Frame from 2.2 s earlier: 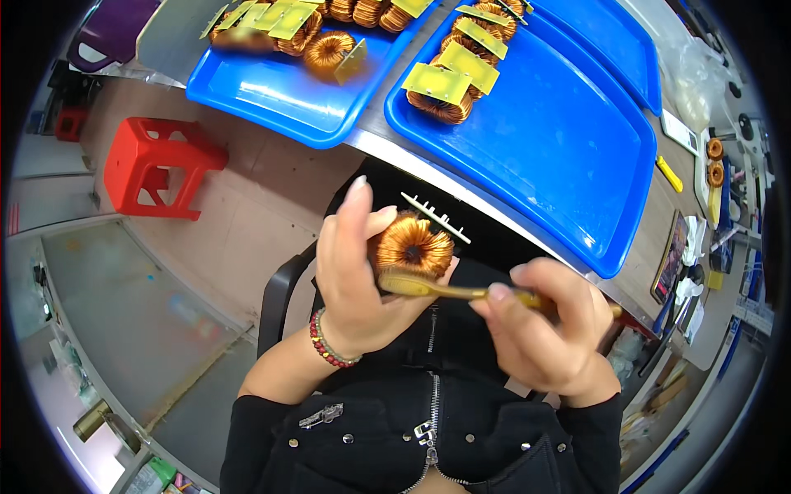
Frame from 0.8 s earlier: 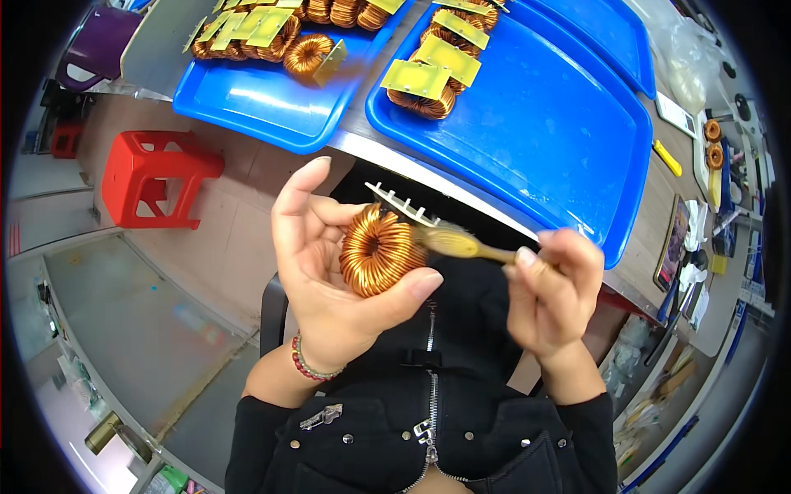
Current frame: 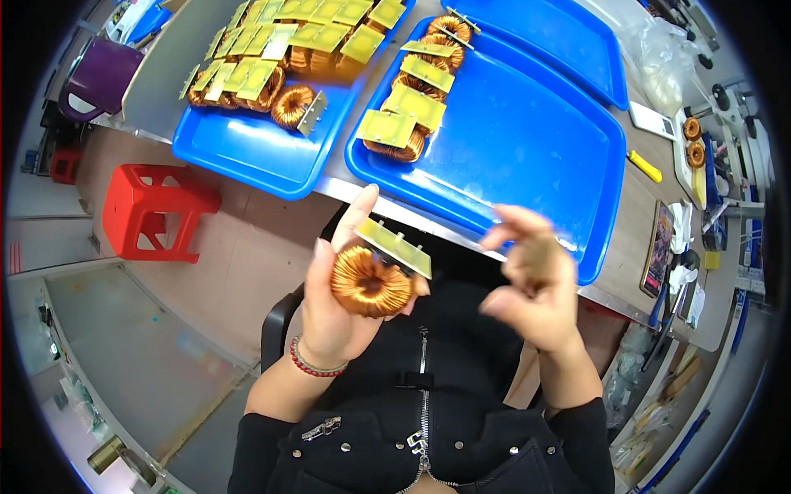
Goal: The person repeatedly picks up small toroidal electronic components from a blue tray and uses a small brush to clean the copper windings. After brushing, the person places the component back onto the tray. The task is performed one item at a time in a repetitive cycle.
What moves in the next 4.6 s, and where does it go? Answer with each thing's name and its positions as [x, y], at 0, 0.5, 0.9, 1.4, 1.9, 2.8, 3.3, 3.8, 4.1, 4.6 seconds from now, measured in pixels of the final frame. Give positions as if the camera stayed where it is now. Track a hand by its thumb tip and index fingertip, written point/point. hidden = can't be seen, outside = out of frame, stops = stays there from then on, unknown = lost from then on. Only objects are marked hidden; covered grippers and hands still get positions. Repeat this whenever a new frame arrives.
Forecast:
small yellow-handled brush: [536, 262] [394, 207] [398, 196] [397, 277] [453, 339] [526, 257] [489, 315] [520, 274] [438, 343] [550, 283]
copper toroidal coil with yellow base board: [376, 272] [391, 170] [386, 154] [394, 154] stops
copper toroidal coil with yellow base board: [297, 107] [297, 107] [292, 105] [349, 268] [392, 304] [392, 305] [386, 304] [380, 298] [392, 294] [380, 296]
left hand: [300, 225]/[365, 189] [299, 153]/[299, 114] [299, 122]/[328, 92] [367, 306]/[317, 218] [354, 303]/[395, 239] [341, 278]/[399, 245] [428, 323]/[346, 230] [413, 301]/[325, 249] [421, 309]/[349, 258] [422, 313]/[317, 261]
right hand: [474, 310]/[498, 213] [409, 193]/[399, 152] [383, 200]/[387, 146] [405, 283]/[407, 262] [460, 330]/[461, 329] [538, 267]/[548, 256] [494, 316]/[504, 306] [539, 290]/[540, 282] [449, 356]/[450, 336] [551, 296]/[566, 276]

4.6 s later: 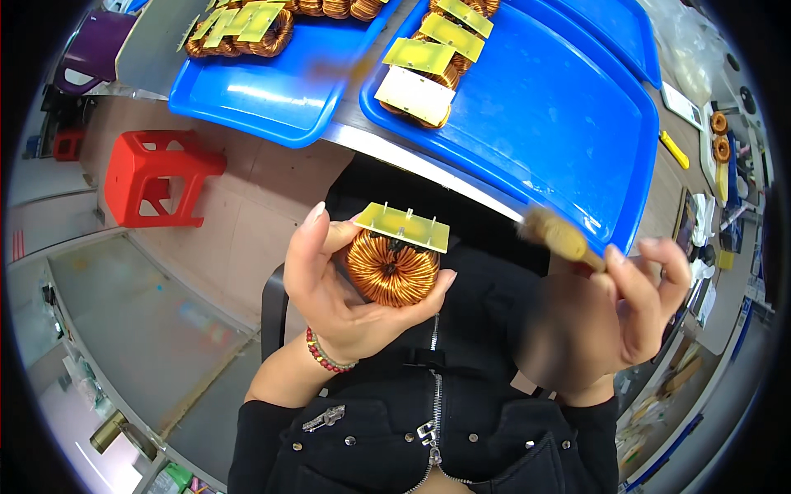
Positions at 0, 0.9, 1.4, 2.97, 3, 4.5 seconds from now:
small yellow-handled brush: [588, 257] [394, 361] [391, 367] [394, 398] [392, 400] [468, 388]
copper toroidal coil with yellow base board: [394, 261] [412, 250] [412, 251] [433, 320] [429, 321] [414, 282]
left hand: [440, 281]/[320, 216] [438, 249]/[348, 246] [445, 254]/[362, 237] [467, 294]/[376, 338] [464, 293]/[367, 342] [357, 256]/[415, 205]
right hand: [587, 272]/[607, 251] [364, 386]/[388, 365] [359, 388]/[386, 366] [364, 418]/[387, 400] [365, 418]/[387, 400] [465, 396]/[464, 395]

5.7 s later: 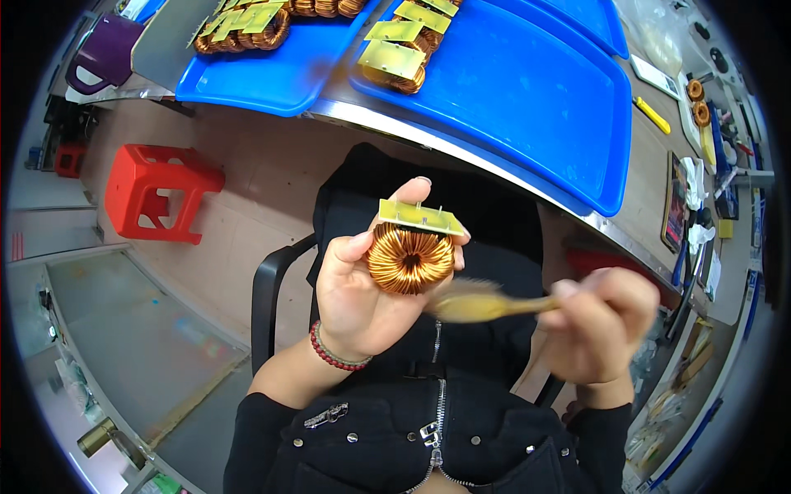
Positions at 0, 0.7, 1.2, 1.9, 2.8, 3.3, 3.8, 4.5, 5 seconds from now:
small yellow-handled brush: [534, 304] [497, 260] [494, 276] [529, 198] [568, 218] [531, 227] [564, 223] [495, 276] [514, 258]
copper toroidal coil with yellow base board: [412, 252] [419, 238] [429, 241] [436, 233] [419, 238] [445, 235] [454, 223] [439, 214] [467, 213]
left hand: [360, 226]/[413, 176] [368, 220]/[419, 170] [372, 227]/[425, 174] [379, 216]/[426, 166] [364, 204]/[423, 165] [480, 270]/[425, 168] [434, 204]/[470, 177] [399, 183]/[451, 194] [462, 231]/[435, 149]
right hand: [525, 300]/[542, 287] [508, 266]/[508, 263] [508, 287]/[505, 280] [539, 218]/[549, 213] [573, 229]/[582, 221] [545, 233]/[557, 222] [569, 234]/[581, 221] [500, 274]/[509, 269] [461, 265]/[468, 182]

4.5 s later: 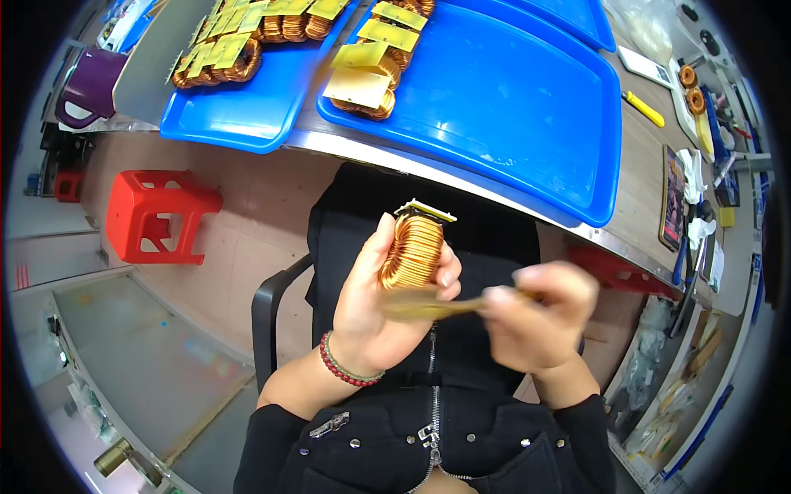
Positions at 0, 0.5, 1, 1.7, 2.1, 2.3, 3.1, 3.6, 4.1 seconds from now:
small yellow-handled brush: [476, 304] [492, 289] outside outside [459, 250] [529, 285] [508, 287] [513, 284] [532, 257]
copper toroidal coil with yellow base board: [414, 249] [437, 253] [493, 5] outside stops
copper toroidal coil with yellow base board: [236, 56] [236, 56] [236, 56] [243, 60] [361, 228] [395, 267] [443, 264] [422, 262] [415, 269]
left hand: [376, 216]/[427, 226] [431, 273]/[406, 183] [303, 118]/[263, 78] [268, 74]/[221, 27] [376, 250]/[245, 163] [414, 285]/[302, 156] [395, 247]/[446, 207] [377, 252]/[423, 205] [363, 256]/[421, 211]
right hand: [482, 299]/[489, 298] [440, 296]/[442, 214] [483, 4]/outside [554, 10]/outside [469, 234]/[469, 183] [501, 292]/[528, 213] [438, 318]/[462, 212] [513, 277]/[520, 290] [534, 258]/[546, 257]

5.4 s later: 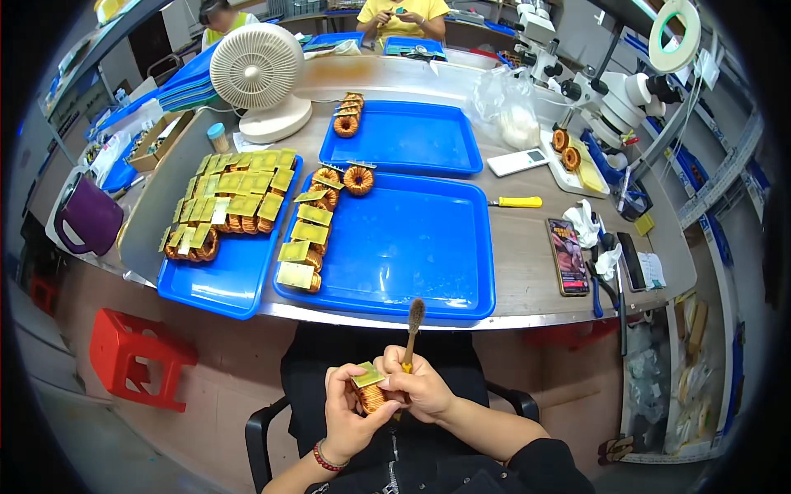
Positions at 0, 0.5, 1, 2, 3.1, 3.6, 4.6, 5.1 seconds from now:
small yellow-handled brush: [409, 350] [409, 347] [441, 369] [431, 400] [406, 427] [405, 401] [394, 365] [339, 304]
copper toroidal coil with yellow base board: [372, 390] [364, 380] [351, 376] [377, 372] [333, 391] [345, 382] [332, 370] [256, 291]
left hand: [397, 404]/[364, 371] [394, 395]/[359, 357] [379, 401]/[325, 358] [362, 383]/[349, 334] [297, 405]/[313, 340] [303, 381]/[329, 337] [292, 369]/[322, 334] [226, 298]/[245, 262]
right hand: [380, 380]/[403, 377] [418, 357]/[408, 349] [447, 362]/[454, 361] [381, 402]/[389, 352] [406, 436]/[411, 423] [413, 411]/[414, 407] [395, 368]/[400, 366] [354, 318]/[345, 302]

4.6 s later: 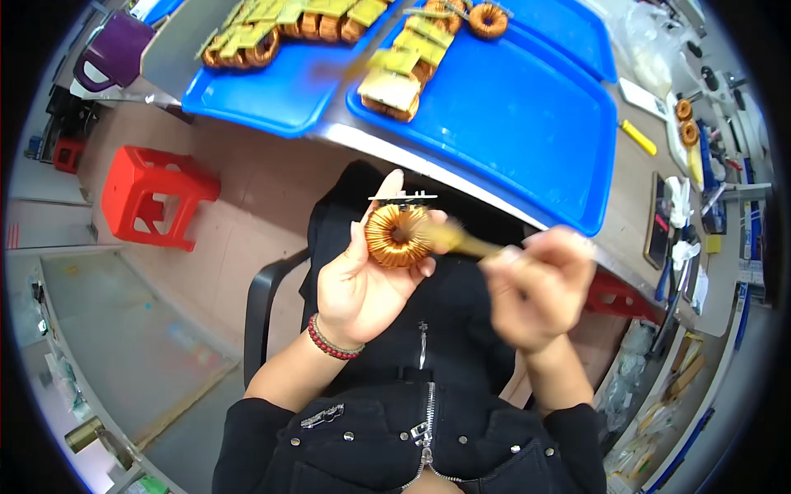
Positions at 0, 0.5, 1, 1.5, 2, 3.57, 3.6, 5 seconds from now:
small yellow-handled brush: [492, 252] [449, 143] [616, 273] [731, 271] [498, 210] [510, 231] [517, 235] [527, 241]
copper toroidal coil with yellow base board: [398, 231] [326, 95] [435, 211] [436, 218] [442, 198] [401, 249] [398, 253] [409, 239]
left hand: [345, 217]/[397, 179] [277, 97]/[323, 55] [393, 180]/[452, 160] [392, 188]/[449, 166] [399, 174]/[450, 156] [373, 227]/[412, 197] [371, 228]/[408, 196] [374, 226]/[419, 192]
right hand: [488, 255]/[503, 257] [462, 169]/[460, 142] [619, 260]/[589, 227] unknown

